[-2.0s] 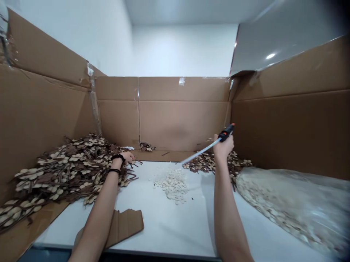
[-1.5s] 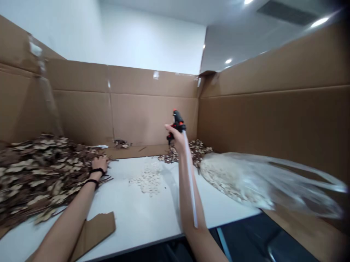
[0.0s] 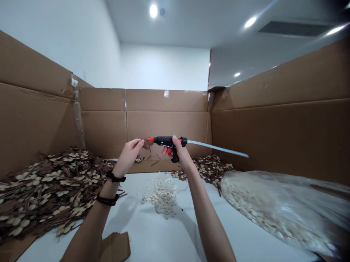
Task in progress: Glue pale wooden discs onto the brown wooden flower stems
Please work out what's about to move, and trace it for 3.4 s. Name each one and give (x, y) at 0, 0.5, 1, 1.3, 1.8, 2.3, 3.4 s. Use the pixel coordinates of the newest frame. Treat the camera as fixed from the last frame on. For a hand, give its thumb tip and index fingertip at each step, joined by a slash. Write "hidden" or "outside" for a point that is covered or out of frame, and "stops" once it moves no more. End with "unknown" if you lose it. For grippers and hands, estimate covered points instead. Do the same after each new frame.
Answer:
black and orange hot glue gun: (167, 142) (164, 144) (164, 143) (163, 143) (170, 138) (175, 137) (171, 137)
brown wooden flower stem: (147, 146) (145, 145) (145, 145) (144, 145) (157, 150) (160, 148) (157, 146)
left hand: (146, 140)/(150, 144) (144, 139)/(148, 142) (144, 139)/(146, 144) (143, 139)/(146, 145) (154, 148)/(155, 152) (157, 185)/(158, 187) (155, 145)/(153, 147)
right hand: (172, 135)/(166, 150) (168, 136)/(167, 153) (168, 137)/(168, 153) (166, 137)/(169, 152) (161, 147)/(164, 148) (164, 146)/(168, 142) (162, 145)/(164, 145)

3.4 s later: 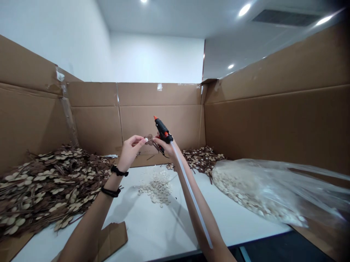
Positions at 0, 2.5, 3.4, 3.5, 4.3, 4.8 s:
black and orange hot glue gun: (163, 130) (177, 128) (162, 139) (162, 139) (162, 138) (159, 133)
brown wooden flower stem: hidden (126, 146) (143, 143) (143, 142) (142, 141) (140, 140)
left hand: (147, 139)/(146, 141) (127, 144)/(123, 147) (144, 137)/(144, 142) (144, 137)/(143, 142) (143, 136)/(142, 140) (139, 136)/(139, 139)
right hand: (154, 138)/(157, 139) (174, 129)/(172, 136) (166, 131)/(164, 147) (166, 130)/(165, 146) (166, 130)/(165, 146) (152, 136)/(155, 140)

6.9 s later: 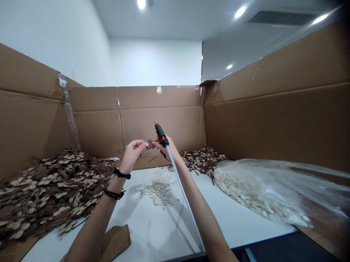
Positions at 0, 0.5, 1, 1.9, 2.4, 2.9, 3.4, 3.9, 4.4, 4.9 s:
black and orange hot glue gun: (161, 135) (158, 136) (158, 135) (157, 135) (156, 145) (170, 145) (184, 145) (192, 134) (166, 134) (158, 137)
brown wooden flower stem: (150, 144) (147, 147) (147, 146) (147, 144) (149, 158) (164, 161) (180, 164) hidden hidden hidden
pale wooden disc: (147, 145) (147, 146) (146, 145) (147, 145) (150, 156) (165, 158) (181, 161) hidden hidden hidden
right hand: (153, 143)/(157, 141) (150, 144)/(154, 143) (150, 144)/(154, 143) (148, 145)/(154, 143) (153, 153)/(155, 152) unknown

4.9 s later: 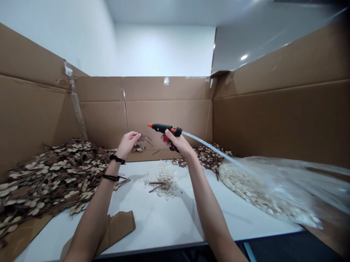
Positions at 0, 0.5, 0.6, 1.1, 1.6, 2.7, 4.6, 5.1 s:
black and orange hot glue gun: (165, 130) (165, 134) (164, 134) (165, 134) (168, 131) (177, 127) (177, 126) (168, 128)
brown wooden flower stem: (143, 138) (146, 138) (146, 138) (147, 138) (147, 139) (162, 138) (162, 136) (157, 139)
left hand: (143, 135)/(142, 138) (145, 133)/(146, 137) (145, 133)/(146, 137) (146, 133)/(147, 137) (145, 134)/(145, 139) (146, 173)/(148, 174) (158, 144)/(155, 145) (156, 139)/(153, 140)
right hand: (165, 130)/(163, 141) (166, 127)/(167, 141) (167, 127)/(167, 141) (166, 127)/(169, 142) (163, 131)/(166, 139) (167, 135)/(171, 132) (167, 133)/(170, 132) (160, 138)/(164, 137)

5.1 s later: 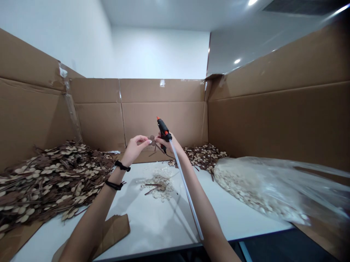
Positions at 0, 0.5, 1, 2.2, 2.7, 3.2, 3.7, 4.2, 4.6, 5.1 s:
black and orange hot glue gun: (164, 130) (162, 130) (161, 130) (161, 130) (163, 135) (170, 131) (178, 127) (162, 135) stops
brown wooden flower stem: (153, 140) (151, 142) (151, 142) (151, 142) (153, 149) hidden hidden hidden hidden hidden
pale wooden disc: (150, 141) (150, 142) (150, 142) (150, 142) (153, 148) hidden hidden hidden hidden hidden
brown wooden flower stem: (159, 186) (159, 186) (159, 186) (159, 186) (159, 186) (158, 187) (155, 164) (139, 139) stops
left hand: (151, 140)/(149, 142) (151, 141)/(147, 142) (149, 141)/(144, 139) (152, 142)/(150, 144) (146, 147)/(147, 151) (162, 191)/(164, 184) (159, 156)/(163, 161) (140, 132)/(146, 136) stops

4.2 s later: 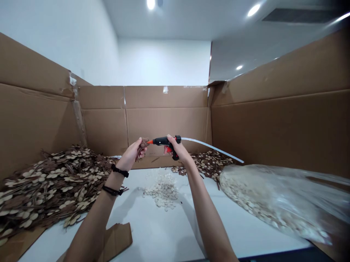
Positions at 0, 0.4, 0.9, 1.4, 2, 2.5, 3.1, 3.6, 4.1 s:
black and orange hot glue gun: (165, 141) (166, 141) (165, 141) (167, 138) (166, 134) (171, 134) (168, 134) (163, 135) (161, 136)
brown wooden flower stem: (144, 146) (145, 145) (144, 145) (143, 143) (152, 147) (156, 147) (156, 147) (152, 148) (151, 148)
pale wooden disc: hidden hidden hidden hidden hidden hidden (149, 154) (151, 145) (151, 146)
left hand: (144, 137)/(149, 141) (145, 137)/(152, 142) (145, 137)/(152, 142) (143, 138)/(147, 141) (149, 141)/(153, 146) (149, 182)/(149, 183) (151, 154)/(150, 155) (153, 145)/(152, 144) (152, 145)/(150, 146)
right hand: (167, 134)/(166, 151) (169, 134)/(168, 150) (168, 134)/(169, 150) (160, 137)/(165, 145) (158, 144)/(162, 143) (162, 142)/(165, 141) (161, 143)/(164, 141) (157, 145)/(161, 144) (154, 145)/(160, 145)

